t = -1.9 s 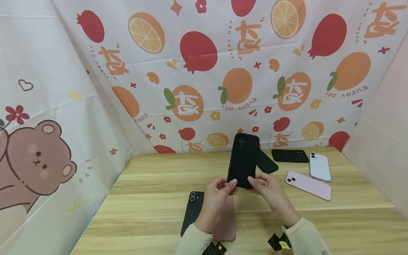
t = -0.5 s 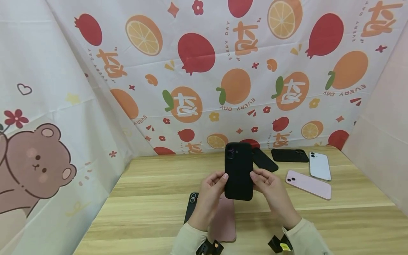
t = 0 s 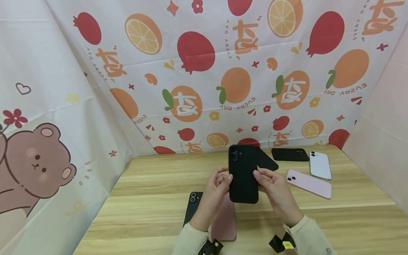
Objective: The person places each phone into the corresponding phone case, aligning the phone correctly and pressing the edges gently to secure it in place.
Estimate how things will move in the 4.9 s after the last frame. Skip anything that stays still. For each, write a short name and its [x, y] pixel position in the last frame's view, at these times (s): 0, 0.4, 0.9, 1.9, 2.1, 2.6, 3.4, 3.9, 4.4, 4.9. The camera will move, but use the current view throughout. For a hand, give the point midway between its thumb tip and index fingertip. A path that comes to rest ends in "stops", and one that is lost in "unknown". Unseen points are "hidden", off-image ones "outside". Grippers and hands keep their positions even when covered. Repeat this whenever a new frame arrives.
dark phone in black case: [244, 174] [235, 180] [235, 180] [242, 192] [241, 193] [240, 193] [246, 194] [242, 198] [241, 200] [247, 208]
left hand: [221, 173] [214, 170] [214, 173] [219, 172] [218, 173] [217, 174] [224, 177] [221, 175] [220, 177] [226, 179]
right hand: [242, 173] [235, 178] [235, 178] [240, 175] [239, 175] [238, 176] [246, 172] [242, 175] [239, 173] [242, 176]

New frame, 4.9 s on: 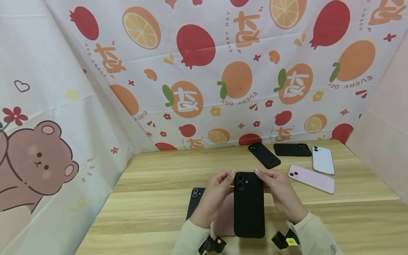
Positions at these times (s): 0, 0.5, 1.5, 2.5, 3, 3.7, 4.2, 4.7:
dark phone in black case: [249, 204] [250, 200] [242, 181] [236, 165] [238, 163] [245, 158] [253, 168] [253, 176]
left hand: [227, 176] [230, 181] [221, 170] [217, 170] [219, 169] [227, 177] [236, 185] [232, 182]
right hand: [243, 173] [246, 170] [239, 176] [237, 175] [238, 176] [243, 172] [253, 166] [253, 175]

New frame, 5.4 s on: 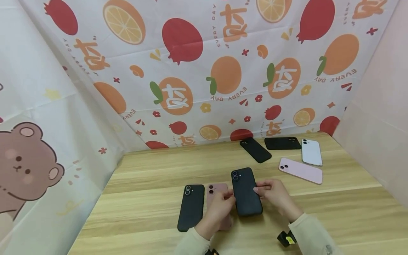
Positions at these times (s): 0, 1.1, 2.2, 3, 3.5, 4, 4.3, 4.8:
dark phone in black case: [246, 191] [245, 201] [245, 205] stops
left hand: [224, 195] [228, 207] [230, 204] [231, 183] stops
right hand: [245, 189] [243, 202] [243, 205] [264, 184] [294, 173] stops

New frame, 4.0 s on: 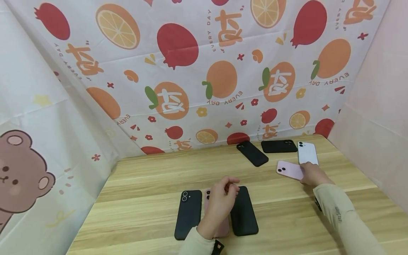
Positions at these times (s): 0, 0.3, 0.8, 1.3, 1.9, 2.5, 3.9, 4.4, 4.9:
light pink phone: [297, 172] [296, 174] [296, 174] [296, 173] [289, 174] [262, 180] [241, 185] stops
right hand: [292, 175] [290, 176] [290, 176] [290, 173] [287, 171] [258, 179] [250, 160] stops

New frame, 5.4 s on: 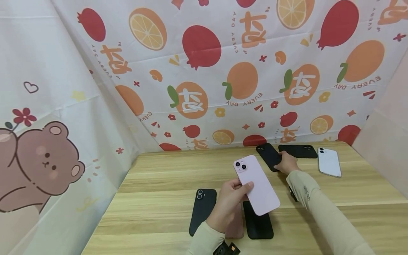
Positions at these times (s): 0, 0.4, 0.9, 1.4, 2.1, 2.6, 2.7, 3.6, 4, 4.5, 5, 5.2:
light pink phone: [256, 185] [256, 184] [256, 184] [254, 183] [245, 187] [238, 184] [236, 183] [250, 166] [254, 159] [254, 160] [258, 162] [256, 165]
black phone case: [270, 157] [269, 155] [266, 145] [273, 150] [260, 176] [248, 174] [247, 174] [250, 166] [256, 160] [257, 161] [260, 163] [257, 165]
left hand: [243, 184] [242, 183] [241, 183] [239, 181] [233, 177] [229, 174] [229, 173] [230, 169] [235, 177] [235, 179] [237, 181] [235, 177]
right hand: [268, 161] [269, 159] [266, 158] [270, 167] [263, 187] [250, 189] [248, 189] [248, 181] [252, 177] [251, 177] [257, 169] [256, 171]

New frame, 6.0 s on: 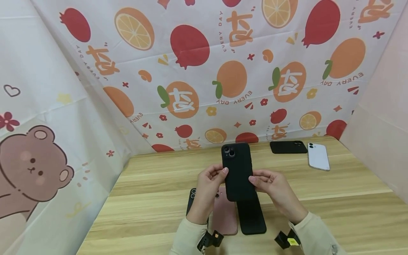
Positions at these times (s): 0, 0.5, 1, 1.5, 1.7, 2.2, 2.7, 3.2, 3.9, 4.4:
light pink phone: [238, 172] [247, 180] [244, 184] [244, 184] [245, 186] [249, 188] [246, 189] [243, 191] [245, 191] [244, 195]
black phone case: [238, 172] [247, 180] [244, 184] [244, 184] [245, 186] [249, 188] [246, 189] [243, 191] [245, 191] [244, 195]
left hand: [216, 168] [227, 174] [223, 171] [223, 172] [225, 174] [229, 175] [224, 170] [221, 171] [225, 173] [225, 172]
right hand: [240, 176] [247, 169] [243, 172] [243, 171] [246, 167] [250, 167] [247, 169] [243, 172] [247, 168] [245, 171]

